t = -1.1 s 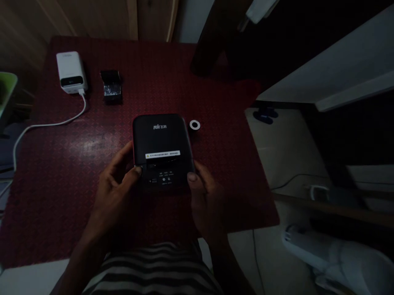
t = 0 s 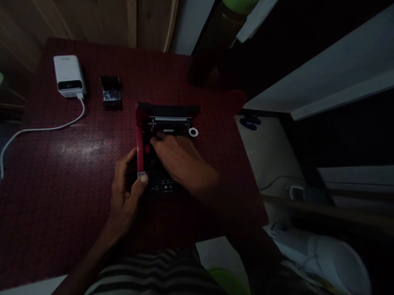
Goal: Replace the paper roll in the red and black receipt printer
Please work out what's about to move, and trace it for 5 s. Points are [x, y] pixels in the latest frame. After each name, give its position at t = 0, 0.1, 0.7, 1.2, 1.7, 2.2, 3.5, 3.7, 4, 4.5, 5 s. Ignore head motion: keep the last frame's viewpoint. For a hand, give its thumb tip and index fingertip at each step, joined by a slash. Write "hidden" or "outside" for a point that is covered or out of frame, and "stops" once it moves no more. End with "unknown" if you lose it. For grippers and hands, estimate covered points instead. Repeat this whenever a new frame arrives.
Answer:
red and black receipt printer with hinged lid: [165, 152] [165, 152] [166, 152] [167, 154] [167, 153] [167, 153] [165, 150] [165, 152] [165, 152] [167, 158] [164, 160]
black paper roll with white ends: hidden hidden [227, 163] [197, 171] stops
black paper roll with white ends: [193, 133] [193, 133] [193, 133] [193, 133] [193, 133] [207, 134] [161, 153] [159, 154] [162, 153] hidden hidden
left hand: [145, 172]/[138, 148] [144, 172]/[137, 148] [145, 170]/[138, 149] [144, 169]/[140, 151] [144, 168]/[139, 149] [143, 170]/[138, 148] [146, 172]/[138, 150] [145, 171]/[138, 149] [131, 159]/[124, 135] [150, 124]/[147, 123] [154, 157]/[142, 140]
right hand: [159, 146]/[151, 150] [160, 147]/[152, 151] [213, 169]/[217, 157] [195, 177]/[190, 164] [210, 155]/[206, 145] [200, 141]/[199, 131] [169, 156]/[150, 154] [164, 162]/[154, 167] [170, 157]/[164, 165] [178, 170]/[164, 174] [177, 175]/[164, 176]

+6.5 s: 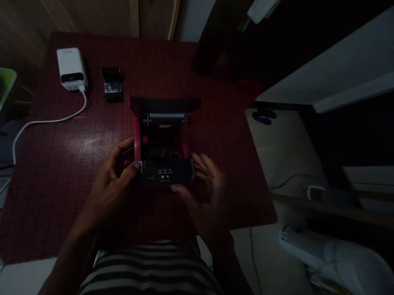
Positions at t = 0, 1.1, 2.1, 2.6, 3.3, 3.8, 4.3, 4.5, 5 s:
red and black receipt printer with hinged lid: [164, 147] [164, 144] [162, 143] [162, 143] [163, 140] stops
black paper roll with white ends: hidden hidden [196, 163] [203, 164] [164, 145] [161, 144] [158, 145] [157, 144] [161, 142]
black paper roll with white ends: [164, 149] [162, 140] [195, 128] stops
left hand: [145, 160]/[141, 140] [139, 159]/[136, 140] [141, 156]/[136, 141] [139, 159]/[135, 142] [140, 159]/[137, 141] [140, 160]/[137, 141] [140, 159]/[137, 141] [140, 160]/[137, 141] [123, 106]/[128, 90]
right hand: [173, 182]/[199, 153] [164, 146]/[156, 141] [198, 143]/[201, 128] [196, 168]/[199, 158] [169, 151]/[159, 147] [166, 142]/[158, 144] [162, 151]/[150, 159] [158, 149]/[154, 158] [167, 154]/[160, 163]

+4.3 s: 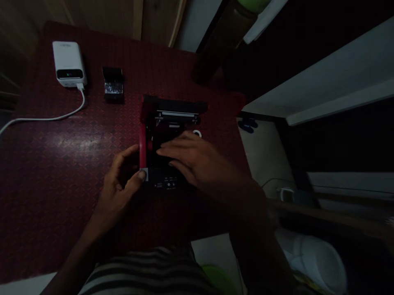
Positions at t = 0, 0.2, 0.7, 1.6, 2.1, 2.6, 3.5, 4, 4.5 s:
red and black receipt printer with hinged lid: [170, 147] [171, 147] [170, 147] [168, 155] [168, 155] [168, 156] [169, 147] stops
black paper roll with white ends: [164, 152] [162, 150] [169, 150] hidden hidden hidden [161, 149] [256, 165] [197, 167]
left hand: [147, 167]/[141, 146] [147, 167]/[141, 146] [139, 113]/[139, 95] [157, 155]/[151, 134] [148, 166]/[141, 141] [151, 167]/[143, 141] [148, 167]/[143, 141] [146, 167]/[140, 142] [143, 166]/[138, 142]
right hand: [168, 158]/[155, 166] [162, 155]/[157, 165] [176, 162]/[166, 170] [174, 176]/[162, 175] [194, 181]/[197, 164] [184, 189]/[193, 166] [163, 147]/[153, 149] [229, 171]/[237, 155] [191, 173]/[188, 161]

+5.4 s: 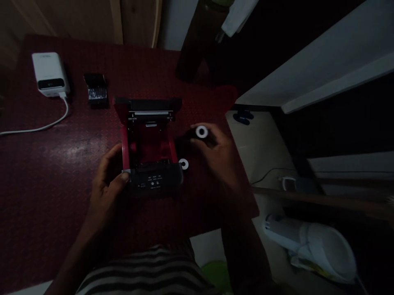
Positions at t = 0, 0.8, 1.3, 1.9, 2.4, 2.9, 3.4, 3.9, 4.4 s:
black paper roll with white ends: [200, 134] [146, 147] [146, 147] [149, 151] hidden hidden hidden hidden [149, 150]
left hand: [128, 168]/[123, 145] [129, 168]/[125, 145] [129, 169]/[126, 146] [92, 94]/[116, 95] [134, 159]/[118, 133] [136, 161]/[125, 136] [132, 169]/[125, 143] stops
right hand: [192, 140]/[193, 130] [151, 145]/[145, 151] [155, 150]/[134, 156] [159, 164]/[147, 171] [160, 172]/[148, 174] [159, 175]/[147, 171] [178, 181]/[186, 160] [169, 184]/[183, 160] [161, 149]/[144, 149]

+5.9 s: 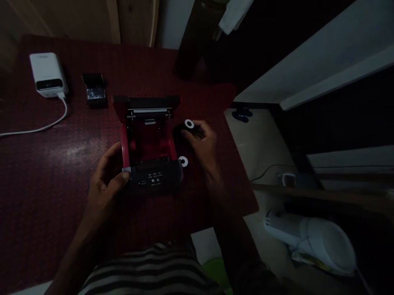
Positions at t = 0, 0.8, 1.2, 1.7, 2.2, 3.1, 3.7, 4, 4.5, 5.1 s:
black paper roll with white ends: [183, 162] [183, 162] [202, 164] [145, 144] [143, 146] hidden hidden hidden hidden [150, 152]
black paper roll with white ends: [190, 127] [181, 129] stops
left hand: [129, 167]/[122, 144] [130, 169]/[121, 143] [129, 168]/[122, 144] [131, 169]/[124, 145] [131, 168]/[123, 144] [117, 101]/[129, 116] [136, 155]/[126, 133] [134, 157]/[125, 137] [131, 165]/[124, 141] [131, 166]/[126, 140]
right hand: [179, 131]/[184, 126] [180, 170]/[179, 158] [193, 169]/[185, 154] [149, 145]/[143, 149] [152, 148]/[134, 151] [162, 171]/[152, 176] [163, 171]/[152, 175] [166, 174]/[153, 170] [178, 181]/[180, 163] [177, 176]/[178, 161]

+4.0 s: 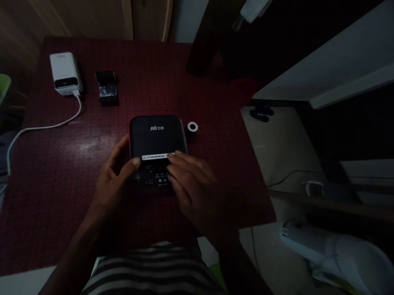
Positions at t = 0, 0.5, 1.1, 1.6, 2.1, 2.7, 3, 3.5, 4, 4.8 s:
red and black receipt printer with hinged lid: [158, 152] [159, 153] [159, 150] [155, 147] [156, 147] [156, 147] [155, 144] stops
black paper roll with white ends: hidden hidden [158, 151] [156, 147] [155, 142] [189, 163] [189, 164] [189, 164] hidden hidden
black paper roll with white ends: [192, 129] [192, 129] [192, 129] [192, 129] [192, 129] [192, 129] [192, 129] [192, 127] [196, 158] [155, 143]
left hand: [141, 156]/[134, 134] [138, 164]/[133, 139] stops
right hand: [174, 175]/[161, 170] [186, 183]/[189, 164] [186, 178]/[187, 162] [154, 141]/[143, 143] [157, 147]/[145, 140] [189, 168]/[183, 158] [192, 176]/[185, 156] [188, 136]/[188, 122] [192, 165]/[181, 148] [158, 141]/[145, 143]

